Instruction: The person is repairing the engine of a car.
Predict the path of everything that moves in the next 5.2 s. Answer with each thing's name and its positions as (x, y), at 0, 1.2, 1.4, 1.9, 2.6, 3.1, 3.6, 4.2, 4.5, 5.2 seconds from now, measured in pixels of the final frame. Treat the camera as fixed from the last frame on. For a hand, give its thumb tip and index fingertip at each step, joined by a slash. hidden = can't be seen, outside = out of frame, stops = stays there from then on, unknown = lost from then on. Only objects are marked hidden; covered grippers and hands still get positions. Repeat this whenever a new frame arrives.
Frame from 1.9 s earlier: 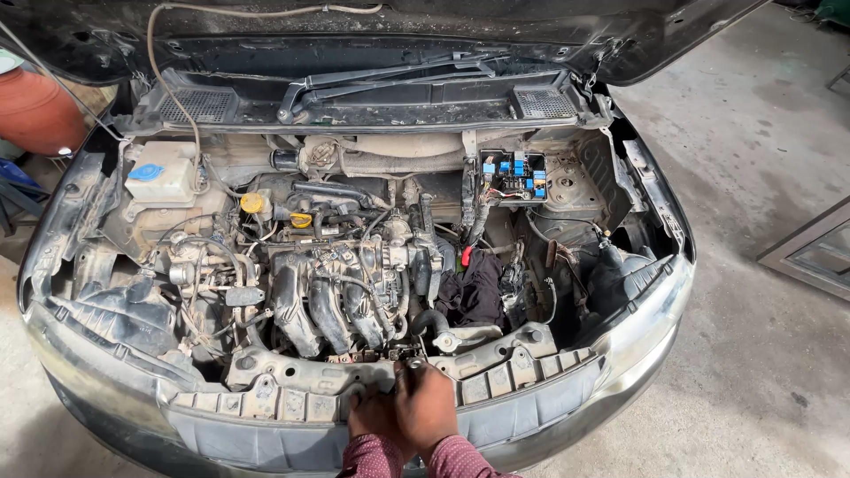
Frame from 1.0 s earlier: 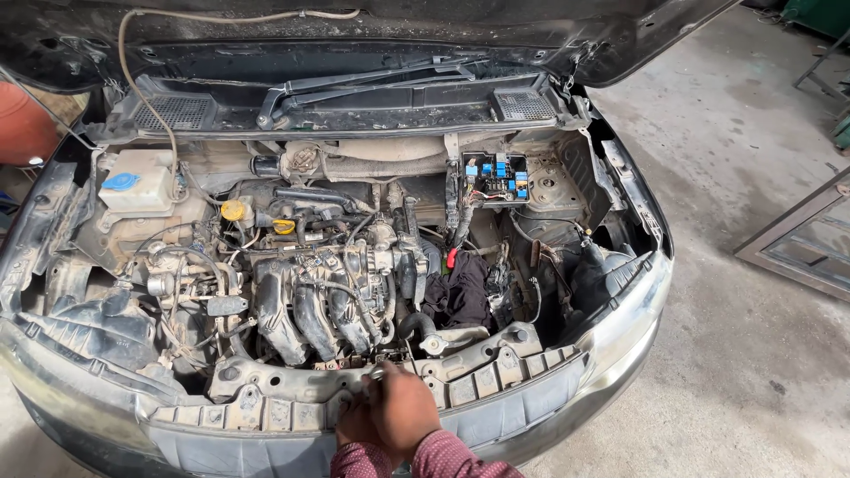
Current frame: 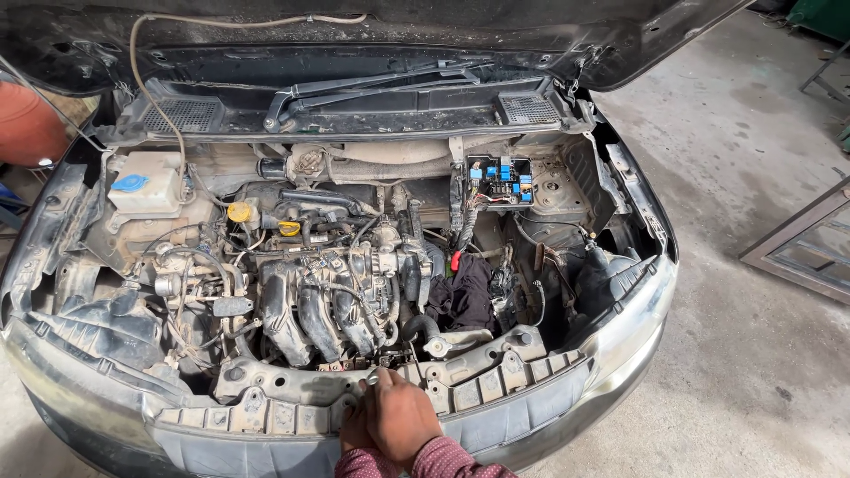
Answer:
metal socket wrench: (371, 386) (386, 371) (340, 391) (399, 373) (415, 384) (393, 380) (363, 387) (393, 370) (340, 396) (432, 367)
left hand: (398, 415)/(371, 383) (412, 424)/(392, 413) (391, 409)/(384, 396) (433, 420)/(402, 414) (442, 433)/(396, 421) (427, 435)/(382, 427) (401, 428)/(374, 386) (424, 423)/(391, 414) (395, 422)/(373, 398) (436, 426)/(387, 424)
right hand: (368, 392)/(380, 384) (382, 364)/(394, 371) (347, 400)/(350, 386) (395, 358)/(412, 373) (428, 357)/(433, 381) (388, 364)/(405, 372) (356, 387)/(372, 386) (394, 358)/(404, 370) (343, 397)/(356, 386) (456, 340)/(445, 363)

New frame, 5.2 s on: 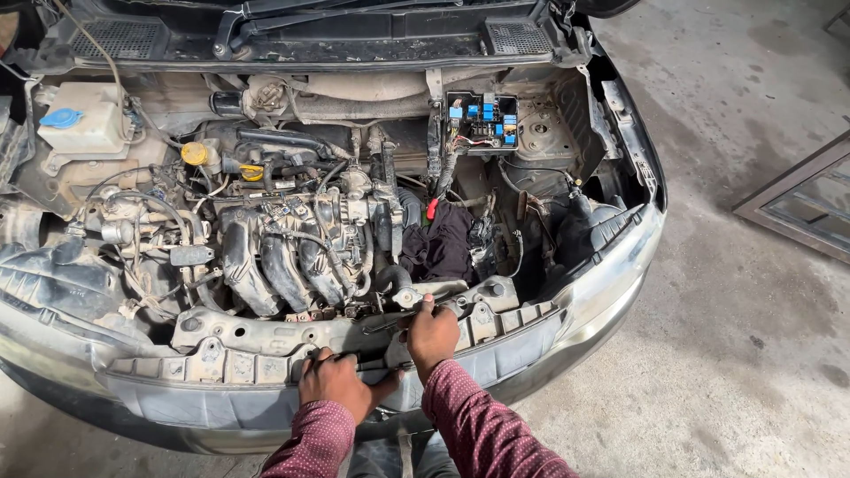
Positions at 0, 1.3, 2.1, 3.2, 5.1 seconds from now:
metal socket wrench: (402, 319) (374, 342) (363, 337) (375, 334) (365, 344)
left hand: (403, 379)/(354, 376) (387, 389)/(346, 374) (393, 389)/(346, 368) (403, 381)/(352, 366) outside/(522, 140)
right hand: (429, 292)/(417, 315) (377, 324)/(388, 345) (359, 328)/(387, 343) (383, 312)/(383, 331) (374, 322)/(375, 342)

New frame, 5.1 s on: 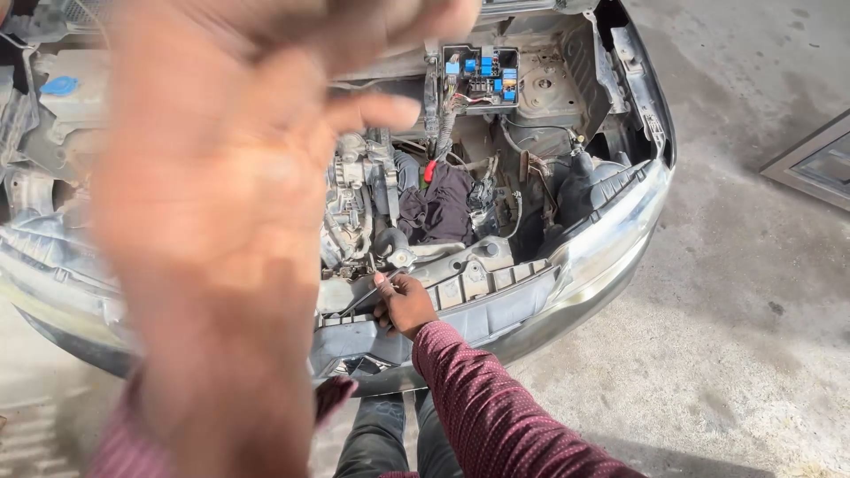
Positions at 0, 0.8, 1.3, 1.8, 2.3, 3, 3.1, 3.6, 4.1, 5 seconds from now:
metal socket wrench: (368, 296) (371, 297) (339, 295) (363, 280) (365, 289) (365, 281) (355, 291) (373, 291) (340, 285) (348, 284)
left hand: (451, 248)/(404, 15) (384, 319)/(371, 326) (400, 331)/(370, 305) (403, 332)/(366, 299) (403, 339)/(367, 309) (401, 341)/(366, 312) (399, 341)/(366, 309) (403, 342)/(366, 318) (406, 336)/(368, 298) (400, 335)/(368, 299)
right hand: (375, 275)/(378, 296) (378, 277)/(385, 303) (339, 303)/(353, 295) (348, 285)/(375, 287) (351, 293)/(370, 300) (351, 286)/(363, 283) (341, 298)/(361, 294) (376, 282)/(379, 287) (308, 279)/(339, 297) (328, 292)/(337, 287)

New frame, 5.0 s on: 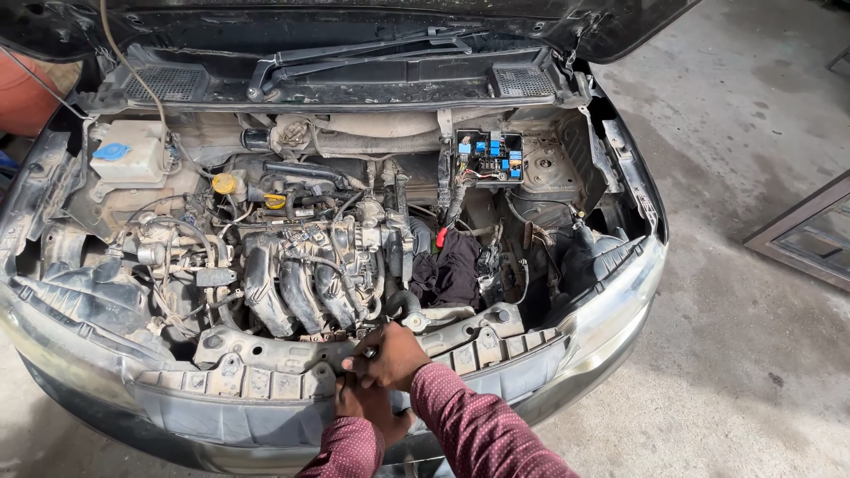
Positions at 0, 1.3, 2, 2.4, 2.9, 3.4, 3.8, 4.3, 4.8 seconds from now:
metal socket wrench: (365, 358) (391, 364) (423, 359) (562, 381) (580, 416) (592, 432) (614, 398) (554, 333) (519, 349)
left hand: (412, 413)/(381, 373) (412, 419)/(374, 382) (416, 424)/(380, 383) (409, 422)/(377, 377) (415, 389)/(372, 363) (516, 394)/(469, 337) (511, 401)/(469, 347) (510, 384)/(459, 350) (502, 383)/(452, 353)
right hand: (347, 367)/(353, 361) (404, 343)/(398, 362) (447, 345)/(433, 363) (608, 375)/(580, 383) (642, 414)/(607, 418) (664, 426)/(624, 434) (675, 386)/(644, 397) (584, 317)/(564, 332) (537, 345)/(531, 351)

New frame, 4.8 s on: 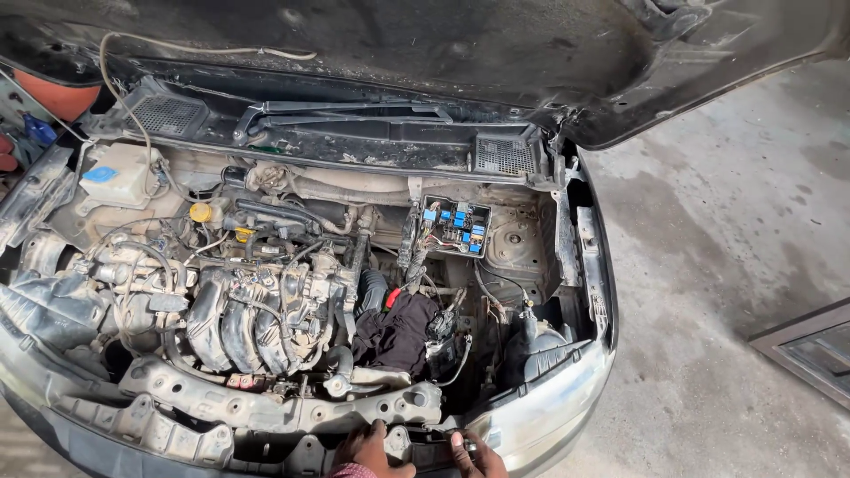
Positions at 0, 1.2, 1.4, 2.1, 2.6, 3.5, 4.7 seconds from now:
right hand: (455, 434)/(453, 437) (438, 427)/(447, 431) (444, 418)/(453, 423) (447, 438)/(451, 430) (447, 436)/(451, 431) (440, 429)/(448, 431) (433, 437)/(441, 443)

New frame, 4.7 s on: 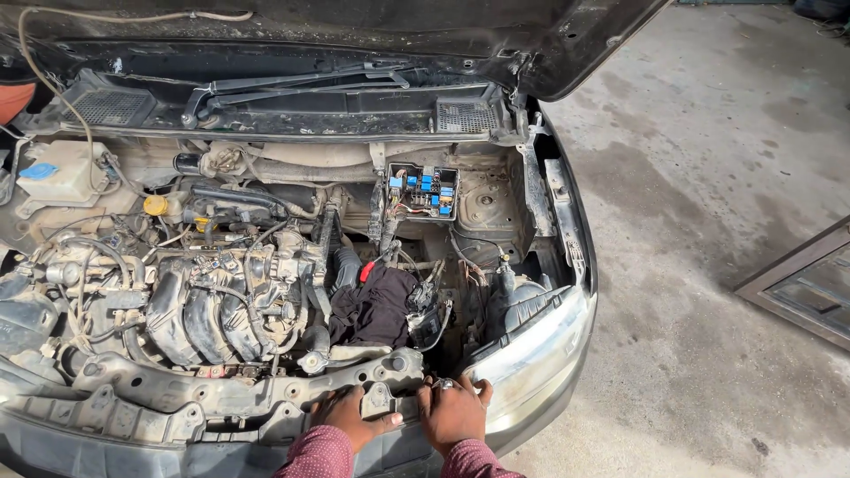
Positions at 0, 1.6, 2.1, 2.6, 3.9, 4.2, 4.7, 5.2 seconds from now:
metal socket wrench: (425, 388) (424, 390) (422, 386) (434, 388) (420, 386) (435, 392) (448, 392) (438, 382)
dark gray front bumper: (232, 459) (227, 469) (227, 469) (227, 469) (227, 469) (227, 469) (259, 444) (257, 441)
right hand: (421, 385)/(431, 393) (416, 386)/(428, 405) (418, 384)/(428, 404) (428, 386)/(442, 417) (418, 383)/(434, 395) (430, 393)/(431, 389) (435, 397)/(437, 396) (426, 384)/(438, 394)

